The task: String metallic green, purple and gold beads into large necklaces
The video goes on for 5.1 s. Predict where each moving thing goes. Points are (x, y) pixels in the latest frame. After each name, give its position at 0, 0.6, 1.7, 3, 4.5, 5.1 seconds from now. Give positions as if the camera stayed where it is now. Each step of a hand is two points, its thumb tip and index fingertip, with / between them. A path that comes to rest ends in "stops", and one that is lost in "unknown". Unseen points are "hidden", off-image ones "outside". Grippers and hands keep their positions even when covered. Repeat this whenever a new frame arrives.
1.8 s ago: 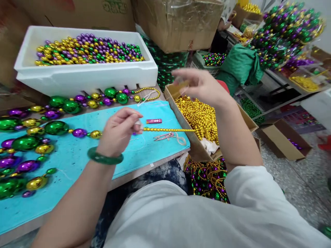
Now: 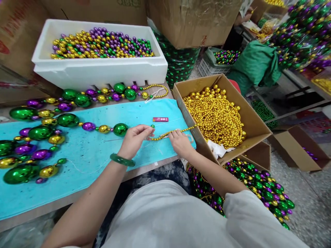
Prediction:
small scissors with cord loop: (177, 137) (175, 141) (176, 145) (208, 161) (180, 142) (180, 142)
left hand: (154, 128)/(154, 131) (145, 123)/(145, 125) (155, 137)/(157, 140) (145, 131)/(146, 132) (150, 133)/(147, 135) (150, 130)/(148, 130)
right hand: (172, 138)/(171, 137) (176, 139)/(175, 140) (169, 139)/(170, 139) (201, 162)/(203, 165) (161, 129)/(163, 131) (155, 134)/(156, 135)

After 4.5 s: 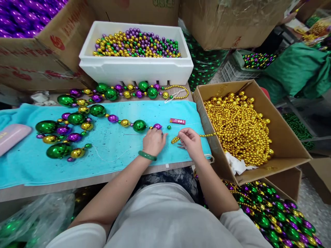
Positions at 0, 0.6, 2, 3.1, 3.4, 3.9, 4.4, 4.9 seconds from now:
left hand: (165, 134)/(162, 135) (168, 132)/(166, 131) (172, 137)/(171, 137) (170, 139)/(168, 139) (168, 133)/(168, 132) (170, 137)/(170, 139) (166, 134)/(167, 136) (168, 136)/(169, 138)
right hand: (179, 133)/(180, 134) (172, 136)/(172, 137) (172, 131)/(174, 133) (179, 129)/(179, 132) (170, 138)/(168, 141) (169, 136)/(168, 135) (170, 136)/(169, 138) (171, 134)/(171, 135)

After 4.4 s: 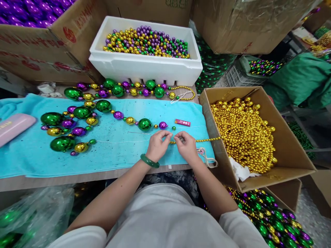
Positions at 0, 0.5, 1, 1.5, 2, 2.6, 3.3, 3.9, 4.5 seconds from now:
strand of small gold beads: (198, 141) (201, 141) (199, 140) (198, 140) (198, 141) (196, 140) (182, 139) (170, 141) (164, 144)
left hand: (172, 135)/(173, 137) (174, 137)/(175, 140) (172, 136)/(174, 138) (170, 133)/(171, 135) (171, 134)/(171, 136) (169, 137)/(168, 139) (149, 136)/(144, 133) (140, 135)/(137, 133) (122, 144)/(119, 145)
right hand: (176, 137)/(175, 139) (177, 135)/(178, 136) (173, 139)/(174, 139) (174, 138)/(169, 138) (173, 137)/(170, 136) (184, 133)/(181, 132) (229, 140)/(224, 133) (205, 141)/(204, 141) (206, 143)/(203, 140)

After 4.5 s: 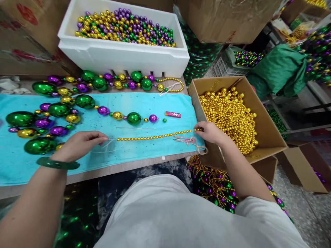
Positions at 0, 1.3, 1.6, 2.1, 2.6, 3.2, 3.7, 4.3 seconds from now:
strand of small gold beads: (156, 137) (141, 137) (144, 137) (155, 135) (150, 135) (145, 135) (148, 135) (150, 135)
left hand: (110, 140)/(108, 141) (178, 130)/(177, 134) (174, 132)/(174, 136) (152, 130)/(155, 130) (113, 142)/(115, 142) (104, 141)/(105, 141) (105, 141)/(108, 142) (113, 141)/(115, 138)
right hand: (196, 132)/(193, 130) (210, 112)/(208, 116) (221, 115)/(218, 112) (178, 132)/(177, 134) (184, 129)/(183, 131) (187, 133)/(181, 130) (181, 131)/(182, 132) (180, 131)/(183, 131)

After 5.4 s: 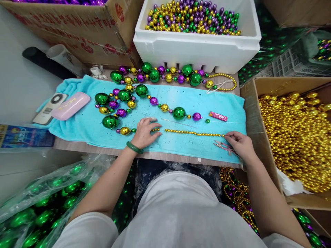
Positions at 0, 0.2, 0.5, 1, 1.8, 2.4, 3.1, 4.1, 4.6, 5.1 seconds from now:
strand of small gold beads: (190, 133) (192, 133) (194, 133) (196, 134) (194, 134) (188, 132) (183, 133) stops
left hand: (160, 133)/(161, 128) (167, 133)/(168, 128) (164, 131)/(165, 130) (172, 133)/(172, 131) (173, 133)/(174, 129) (183, 134)/(183, 130) (195, 136)/(195, 133) (206, 136)/(205, 133) (211, 138)/(209, 133) (217, 137)/(215, 134)

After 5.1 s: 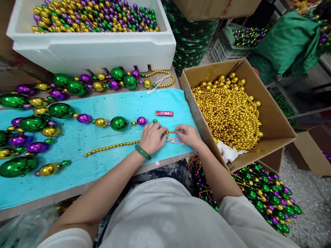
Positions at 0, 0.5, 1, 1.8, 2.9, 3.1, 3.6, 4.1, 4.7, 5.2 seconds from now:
strand of small gold beads: (130, 143) (130, 143) (119, 147) (117, 149) (110, 151) (106, 152) (107, 152) (106, 153) (109, 150) (110, 149)
small scissors with cord loop: (176, 141) (176, 141) (176, 141) (176, 141) (168, 144) (167, 142) (168, 142) (170, 142) (171, 138) (178, 135)
left hand: (167, 134)/(166, 131) (173, 136)/(173, 129) (164, 135)/(164, 138) (169, 133)/(167, 133) (152, 126)/(151, 128) (150, 127)/(149, 130) (156, 131)/(153, 134) (158, 135)/(156, 136) (159, 132)/(159, 131) (151, 132)/(152, 122)
right hand: (175, 132)/(175, 133) (174, 132)/(173, 133) (178, 123)/(178, 124) (182, 128)/(180, 123) (168, 143)/(162, 149) (165, 142)/(161, 141) (163, 142)/(161, 139) (164, 142)/(163, 139) (167, 136)/(166, 137) (171, 132)/(167, 124)

